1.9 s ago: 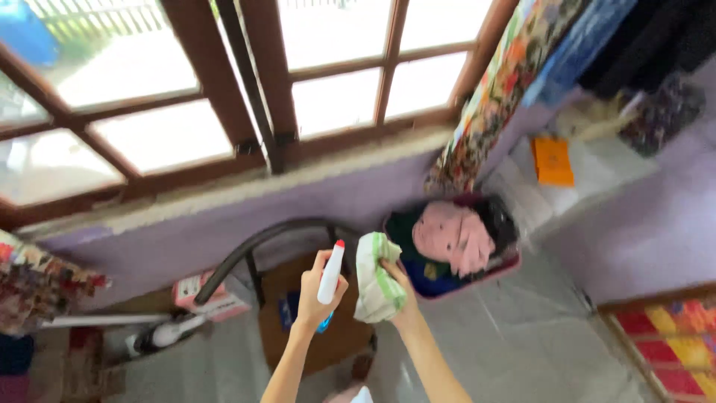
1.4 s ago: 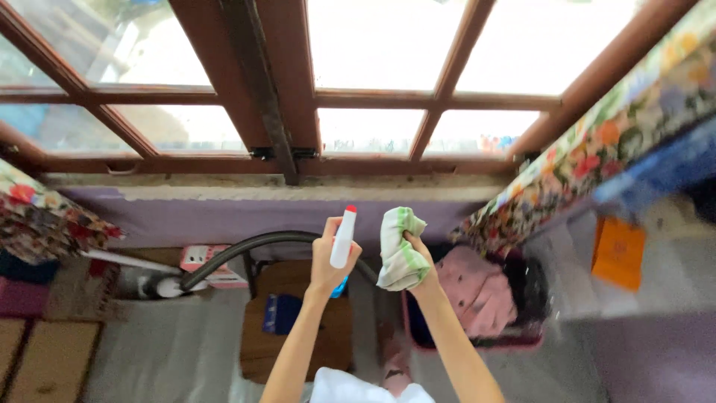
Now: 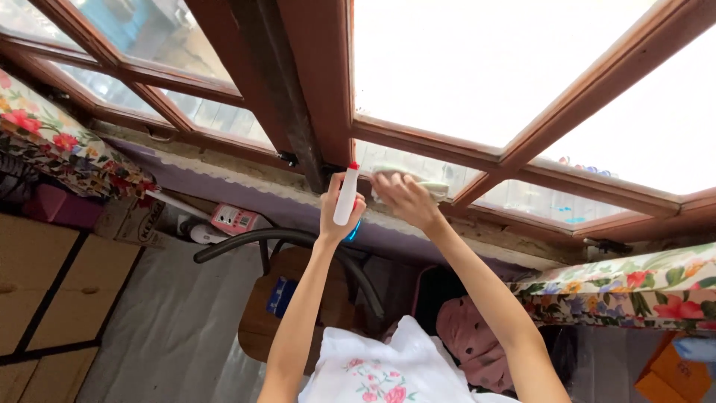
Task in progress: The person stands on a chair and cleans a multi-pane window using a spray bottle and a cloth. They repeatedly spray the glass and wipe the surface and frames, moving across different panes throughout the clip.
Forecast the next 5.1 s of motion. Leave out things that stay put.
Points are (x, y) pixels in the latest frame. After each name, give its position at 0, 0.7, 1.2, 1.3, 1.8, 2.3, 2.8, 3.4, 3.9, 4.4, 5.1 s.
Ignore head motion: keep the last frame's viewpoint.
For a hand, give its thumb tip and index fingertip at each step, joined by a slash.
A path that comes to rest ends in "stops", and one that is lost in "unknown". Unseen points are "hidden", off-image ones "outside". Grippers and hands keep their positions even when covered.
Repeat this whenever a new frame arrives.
white and blue spray bottle with red nozzle: (347, 201) (338, 190) (338, 188) (337, 188) stops
green and white striped cloth: (412, 184) (407, 172) (397, 182) (398, 185) (399, 169) (391, 168) (392, 186) (428, 188) (365, 170) (438, 194) (433, 197)
left hand: (361, 201)/(357, 180) (353, 188)/(348, 167) (348, 186)/(346, 164) stops
right hand: (381, 185)/(375, 175) (373, 169)/(366, 160) (367, 181)/(358, 174) (368, 185)/(359, 178) (372, 165)/(366, 160) (364, 169)/(359, 164) (362, 183)/(360, 181) (424, 167)/(424, 167) (356, 159)/(354, 150) (457, 193)/(467, 175) (453, 201)/(462, 179)

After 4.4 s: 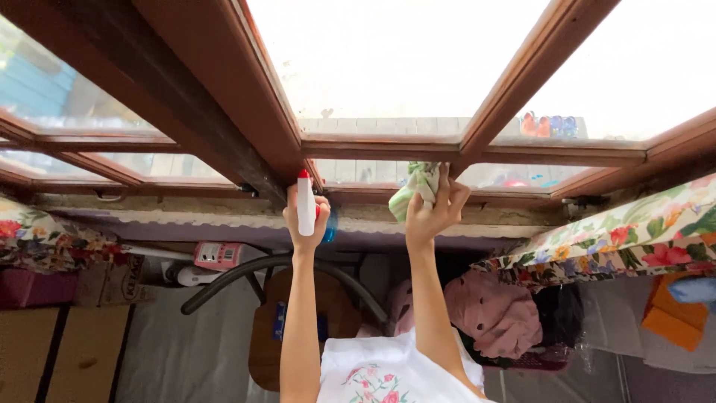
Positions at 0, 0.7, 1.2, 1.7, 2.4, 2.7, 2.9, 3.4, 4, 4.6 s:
white and blue spray bottle with red nozzle: (308, 207) (307, 206) (307, 206) (306, 206) (301, 212) (296, 215) (286, 217) (293, 216) (304, 215) (322, 226)
green and white striped cloth: (416, 190) (412, 194) (416, 190) (416, 189) (337, 184) (331, 181) (344, 197) (340, 187) (352, 184) (373, 186)
left hand: (325, 205)/(314, 183) (324, 203)/(311, 183) (324, 202)/(309, 183) (323, 204)/(311, 183) (318, 207)/(308, 184) (315, 205)/(305, 190) (305, 208)/(293, 188) (313, 209)/(301, 188) (321, 210)/(311, 189) (335, 222)/(325, 202)
right hand: (435, 185)/(441, 165) (434, 193)/(437, 170) (433, 196)/(442, 164) (437, 179)/(441, 162) (334, 187)/(342, 166) (326, 178)/(323, 164) (330, 190)/(323, 186) (324, 181)/(317, 171) (334, 182)/(330, 176) (362, 171)/(364, 173)

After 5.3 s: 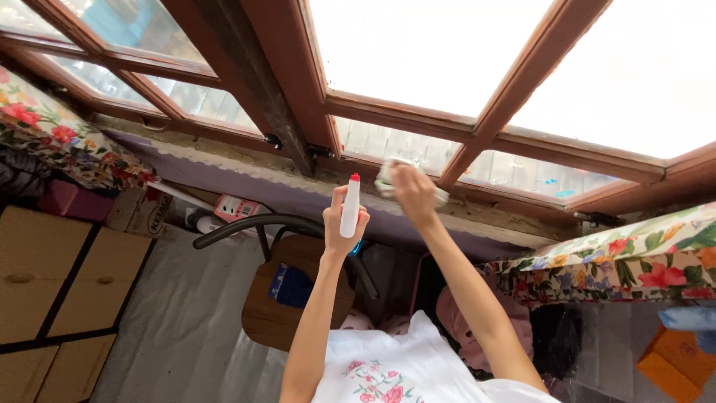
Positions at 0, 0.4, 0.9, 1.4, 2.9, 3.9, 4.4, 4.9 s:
white and blue spray bottle with red nozzle: (350, 212) (340, 215) (335, 222) (434, 210) (415, 185) stops
green and white striped cloth: (405, 182) (413, 188) (376, 176) (521, 238) (548, 197) (479, 179) (479, 192) (565, 204)
left hand: (362, 211)/(358, 192) (352, 214)/(346, 195) (347, 221)/(339, 202) (441, 219)/(444, 194) (434, 189)/(432, 169) stops
right hand: (395, 168)/(392, 166) (408, 179)/(402, 172) (361, 165)/(357, 162) (520, 225)/(533, 219) (542, 189)/(579, 185) (493, 179)/(491, 156) (490, 193)/(499, 172) (581, 195)/(602, 189)

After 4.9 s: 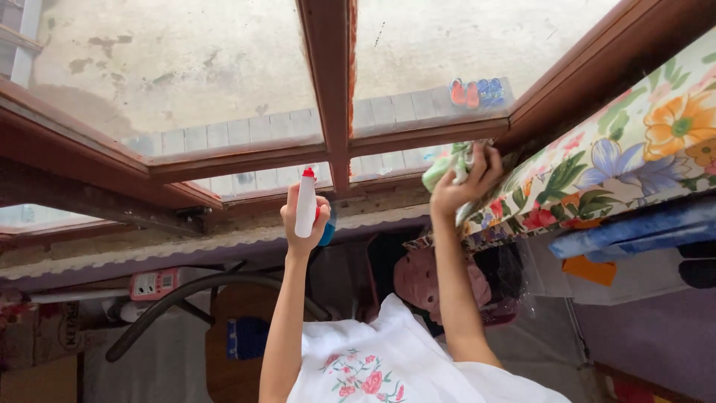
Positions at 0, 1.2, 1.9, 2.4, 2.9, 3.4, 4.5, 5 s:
green and white striped cloth: (452, 168) (451, 169) (435, 185) (436, 188) (434, 190) (441, 185) (412, 177) (375, 194)
right hand: (461, 155)/(476, 143) (469, 151)/(479, 143) (453, 171)/(456, 161) (445, 175)/(443, 169) (440, 185)/(446, 168) (447, 174)/(452, 160) (424, 162)/(417, 154) (385, 182)/(372, 174)

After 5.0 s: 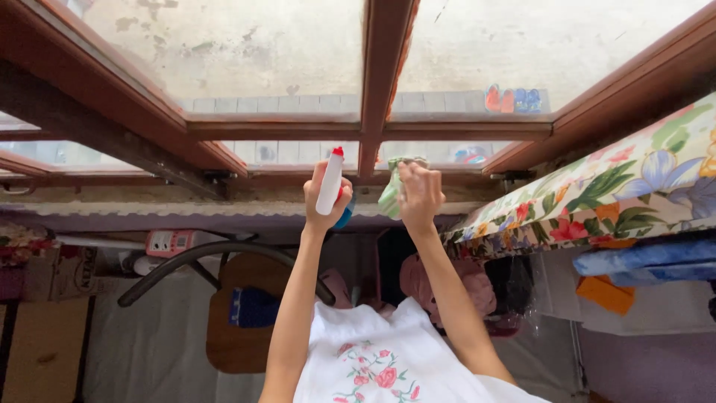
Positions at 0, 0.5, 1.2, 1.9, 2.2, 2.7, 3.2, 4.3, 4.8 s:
white and blue spray bottle with red nozzle: (331, 186) (333, 187) (330, 186) (362, 167) (388, 171) (383, 185) (366, 187) (413, 124) (357, 157)
green and white striped cloth: (398, 185) (385, 191) (432, 183) (451, 224) (451, 223) (419, 209) (402, 220) (483, 116) (460, 86)
left hand: (348, 186)/(344, 169) (348, 188)/(343, 166) (347, 187)/(341, 164) (382, 178)/(386, 139) (408, 186)/(411, 145) (421, 189)/(402, 159) (397, 186)/(381, 160) (446, 127)/(436, 99) (387, 151)/(376, 121)
right hand: (410, 175)/(397, 165) (386, 176)/(380, 170) (446, 170)/(460, 171) (467, 212)/(453, 194) (461, 204)/(457, 183) (436, 190)/(462, 178) (411, 207)/(419, 188) (437, 132)/(454, 96) (419, 95)/(427, 64)

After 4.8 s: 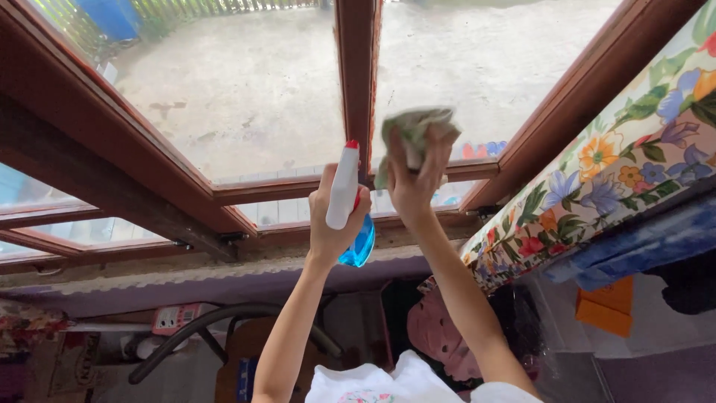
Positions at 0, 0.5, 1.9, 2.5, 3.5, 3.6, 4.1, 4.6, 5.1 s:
white and blue spray bottle with red nozzle: (346, 198) (331, 224) (326, 235) stops
green and white striped cloth: (416, 140) (421, 175) (521, 106) (436, 102) (406, 106) (477, 92) (493, 154) (493, 151) (472, 149)
left hand: (368, 191)/(357, 170) (347, 218)/(337, 200) (341, 228)/(329, 214) (346, 236)/(331, 215) stops
right hand: (387, 149)/(390, 128) (394, 181)/(392, 178) (493, 123)/(520, 85) (424, 108)/(413, 93) (380, 115)/(410, 112) (455, 104)/(491, 92) (490, 156)/(498, 128) (493, 155)/(510, 124) (451, 141)/(489, 133)

